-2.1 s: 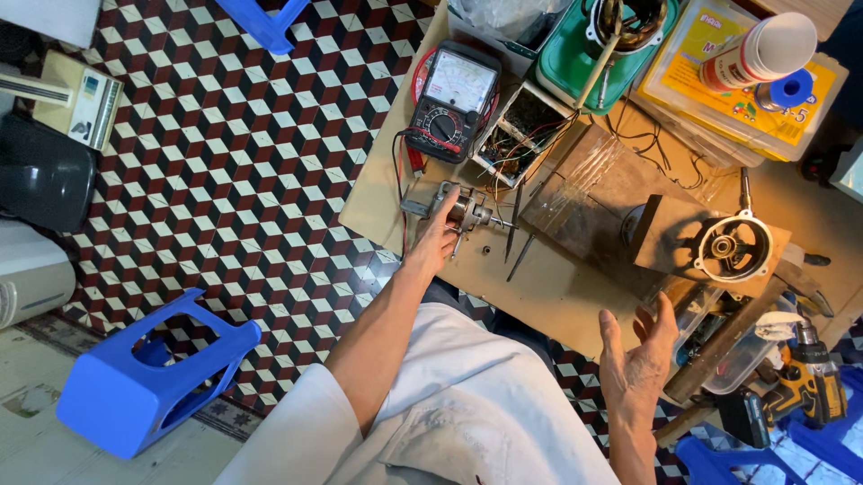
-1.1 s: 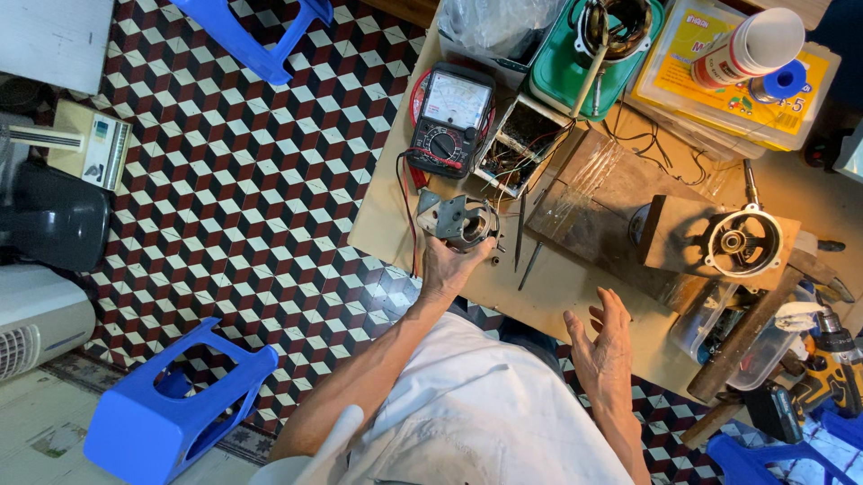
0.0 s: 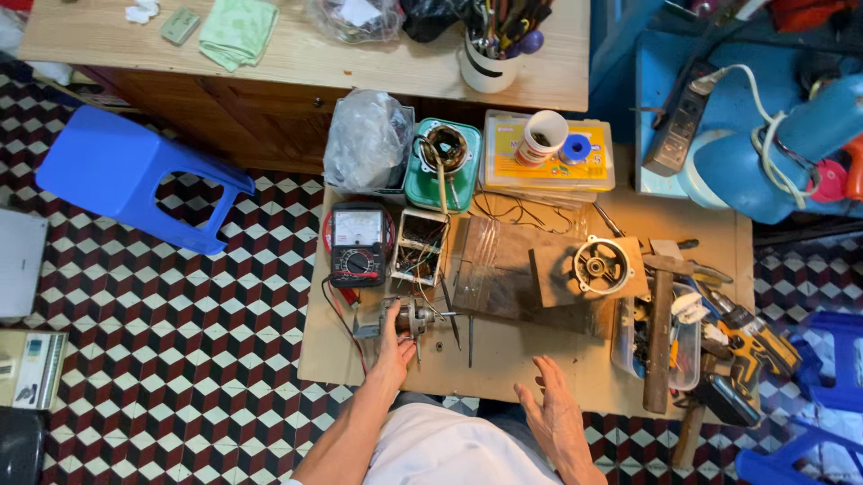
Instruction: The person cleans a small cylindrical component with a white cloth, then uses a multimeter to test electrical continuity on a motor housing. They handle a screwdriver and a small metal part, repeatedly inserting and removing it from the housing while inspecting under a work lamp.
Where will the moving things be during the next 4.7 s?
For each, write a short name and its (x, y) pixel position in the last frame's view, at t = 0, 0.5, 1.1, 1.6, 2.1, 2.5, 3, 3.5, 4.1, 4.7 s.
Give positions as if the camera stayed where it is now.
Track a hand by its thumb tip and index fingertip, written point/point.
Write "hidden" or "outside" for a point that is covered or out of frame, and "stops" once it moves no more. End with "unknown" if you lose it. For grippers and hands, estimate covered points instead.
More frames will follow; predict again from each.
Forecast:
motor rotor with long steel shaft: (614, 226) (614, 226) (614, 226) (614, 226) (614, 226) (614, 226) (614, 226) (614, 226) (614, 226) (624, 265)
left hand: (396, 303)/(405, 320) (389, 313)/(400, 328) (392, 309)/(403, 324) (396, 310)/(403, 321) (388, 310)/(387, 327) (384, 305)/(394, 324) (400, 310)/(397, 296) (520, 342)/(516, 322) (562, 376)/(549, 359) (536, 312)/(526, 305)
right hand: (519, 385)/(538, 354) (485, 370)/(498, 338) (481, 376)/(490, 351) (484, 377)/(492, 354) (483, 383)/(489, 357) (486, 353)/(487, 324) (513, 351)/(517, 323) (579, 401)/(581, 369) (633, 407)/(630, 383) (667, 224)/(667, 219)

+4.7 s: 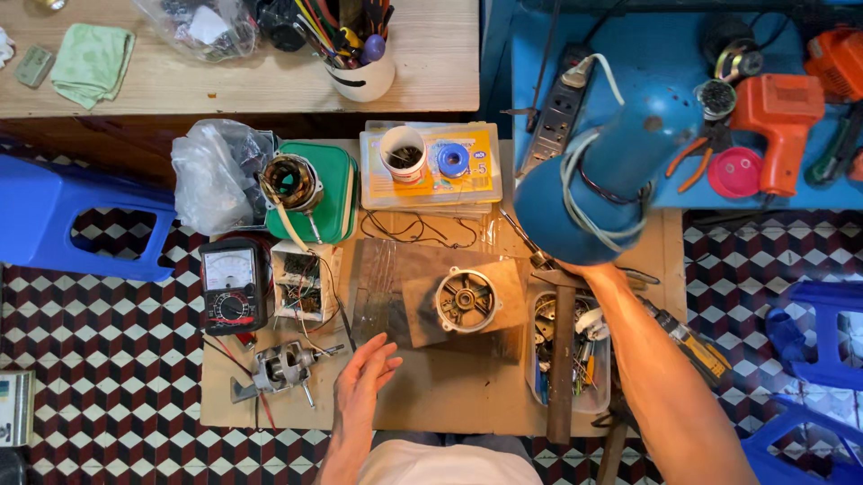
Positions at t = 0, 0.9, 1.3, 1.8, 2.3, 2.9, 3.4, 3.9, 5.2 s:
motor rotor with long steel shaft: (542, 259) (583, 301) (547, 366) (502, 410) (506, 397) (520, 356) (519, 365) (520, 347) (517, 369)
small cylindrical metal bushing: hidden hidden (526, 345) (466, 396) (455, 360) (485, 340) (490, 333) (496, 325) (480, 333)
left hand: (378, 350)/(385, 336) (462, 323)/(473, 312) (509, 344)/(532, 333) (452, 390)/(487, 395) (444, 354)/(471, 355) (474, 329)/(507, 340) (473, 324)/(509, 324) (488, 317)/(500, 319) (468, 324)/(500, 324)
right hand: (551, 226)/(555, 218) (567, 295)/(589, 281) (562, 397)/(548, 387) (507, 432)/(465, 447) (479, 426)/(465, 418) (492, 374)/(487, 375) (537, 353)/(478, 381) (480, 365)/(515, 339) (531, 355)/(479, 395)

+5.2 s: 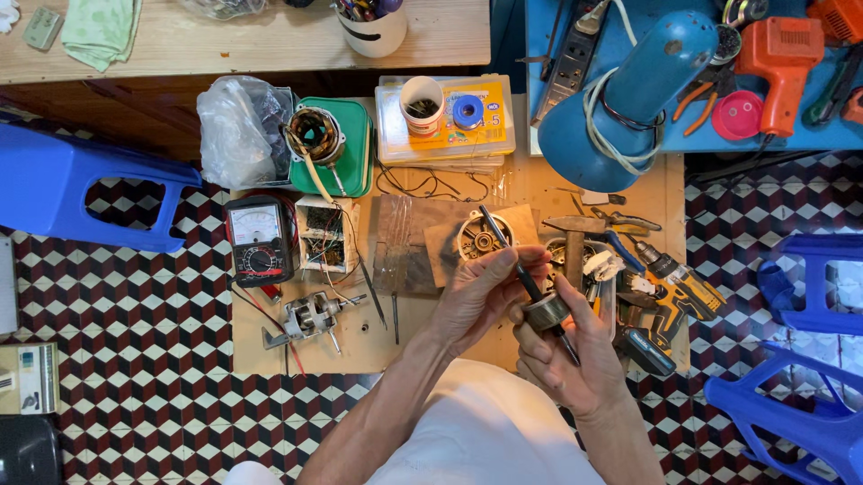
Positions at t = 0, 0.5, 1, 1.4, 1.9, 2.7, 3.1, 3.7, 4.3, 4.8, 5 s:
motor rotor with long steel shaft: (542, 306) (536, 306) (538, 321) (570, 334) (568, 321) (581, 307) (573, 304) (556, 305) (567, 297) (564, 307) (563, 310)
small cylindrical metal bushing: (516, 263) (503, 252) (503, 251) (439, 207) (462, 218) (473, 205) (497, 212) (500, 216) (524, 228) (546, 244) (543, 246)
left hand: (505, 253)/(535, 254) (497, 245)/(515, 250) (490, 235)/(506, 242) (422, 208)/(440, 204) (446, 215)/(459, 215) (458, 200)/(470, 198) (486, 213)/(491, 202) (487, 215)/(492, 209) (516, 226)/(523, 226) (537, 239)/(561, 241) (535, 243)/(559, 241)
right hand: (567, 280)/(519, 317) (513, 315)/(555, 294) (546, 310)/(529, 324) (552, 342)/(567, 330) (556, 324)/(561, 318) (585, 312)/(571, 322) (570, 308)/(567, 310) (541, 311)/(554, 301) (542, 305)/(581, 290) (593, 293)/(547, 317) (590, 297)/(546, 322)

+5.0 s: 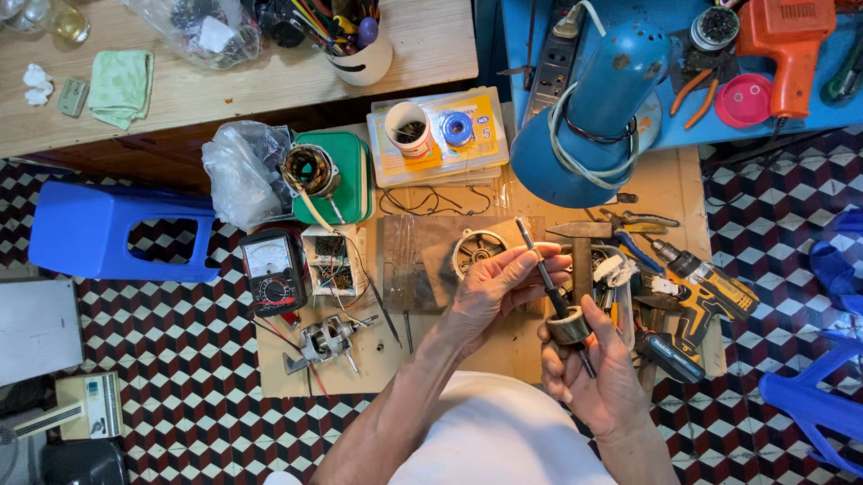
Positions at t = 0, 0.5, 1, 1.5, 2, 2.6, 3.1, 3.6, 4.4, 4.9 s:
motor rotor with long steel shaft: (565, 319) (563, 322) (557, 322) (549, 327) (557, 319) (541, 329) (545, 324) (538, 322) (527, 319) (535, 323)
small cylindrical metal bushing: (535, 256) (527, 256) (520, 264) (512, 260) (536, 286) (520, 297) (529, 296) (518, 288) (510, 282) (502, 273)
left hand: (525, 254)/(553, 249) (520, 254)/(533, 251) (514, 256)/(524, 252) (501, 253)/(529, 254) (523, 281)/(547, 281) (510, 296)/(533, 290) (520, 286)/(515, 286) (515, 281)/(515, 281) (499, 275)/(516, 275) (492, 263)/(503, 269)
right hand: (592, 304)/(548, 333) (561, 326)/(562, 327) (542, 337)/(565, 321) (563, 327)/(540, 334) (547, 325)/(559, 313) (568, 321)/(530, 333) (527, 334)/(557, 314) (532, 328)/(547, 323) (538, 317)/(529, 318) (518, 334)/(549, 319)

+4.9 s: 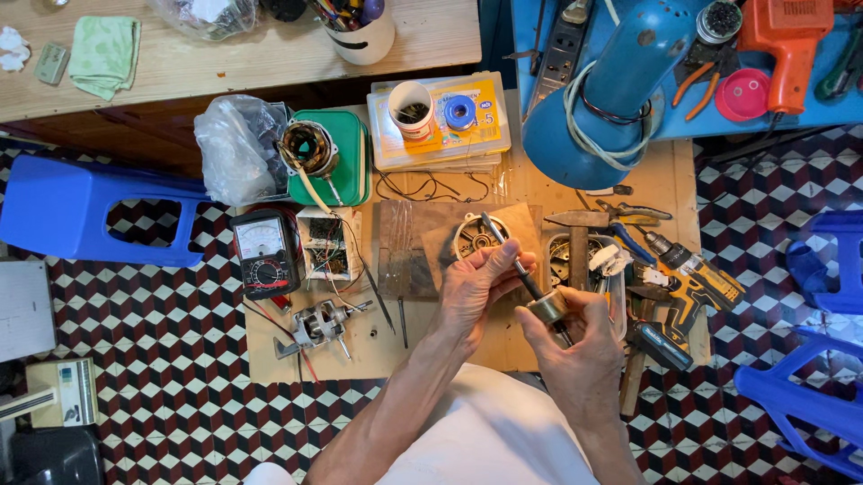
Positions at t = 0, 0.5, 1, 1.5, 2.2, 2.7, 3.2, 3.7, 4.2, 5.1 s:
motor rotor with long steel shaft: (545, 304) (582, 346) (603, 285) (612, 251) (605, 251) (606, 250) (610, 250) (622, 266) (557, 265) (489, 264)
small cylindrical metal bushing: (512, 255) (470, 165) (502, 170) (508, 173) (516, 169) (518, 171) (524, 173) (463, 177) (435, 229) (478, 215)
left hand: (503, 245)/(512, 251) (449, 160)/(465, 161) (489, 167)/(499, 171) (493, 168)/(505, 170) (498, 171)/(510, 171) (500, 171)/(513, 170) (508, 169)/(522, 175) (449, 182)/(459, 169) (422, 240)/(431, 227) (468, 235)/(472, 215)
right hand: (528, 316)/(558, 301) (604, 341)/(583, 352) (614, 305)/(587, 318) (620, 283)/(591, 297) (614, 285)/(586, 299) (613, 285)/(586, 297) (615, 285)/(587, 299) (596, 292)/(593, 292) (522, 284)/(546, 270) (547, 265)/(563, 255)

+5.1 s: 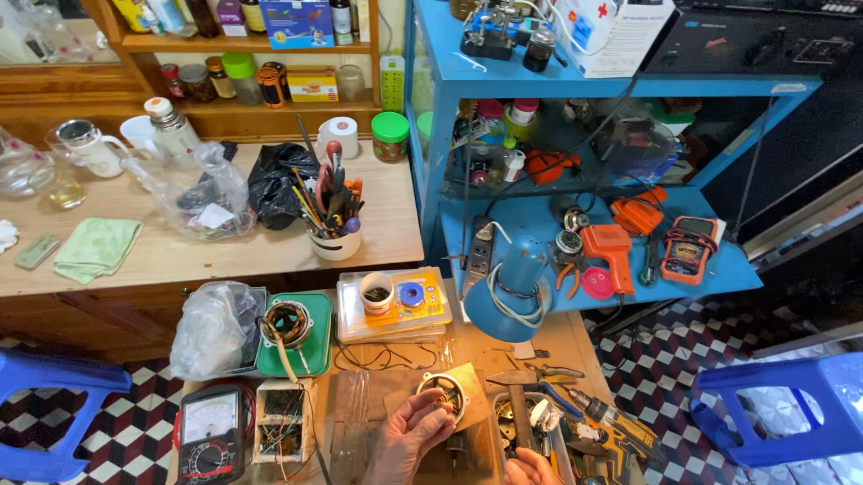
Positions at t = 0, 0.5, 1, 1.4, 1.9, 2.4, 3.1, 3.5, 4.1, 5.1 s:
small cylindrical metal bushing: (442, 396) hidden hidden hidden hidden hidden hidden hidden hidden (550, 466)
left hand: (437, 415)/(437, 398) (458, 410)/(448, 402) (484, 391)/(489, 385) (454, 395)/(453, 383) (432, 428)/(431, 403) (419, 436)/(413, 417) (414, 457)/(407, 445) (491, 484)/(477, 471) outside (560, 475)/(547, 458)
right hand: (506, 454)/(518, 444) (490, 399)/(498, 391) (469, 376)/(478, 365) (458, 382)/(456, 366) (445, 403)/(439, 375) (442, 405)/(438, 379) (432, 438)/(429, 416) (500, 471)/(502, 451) outside (583, 412)/(584, 383)

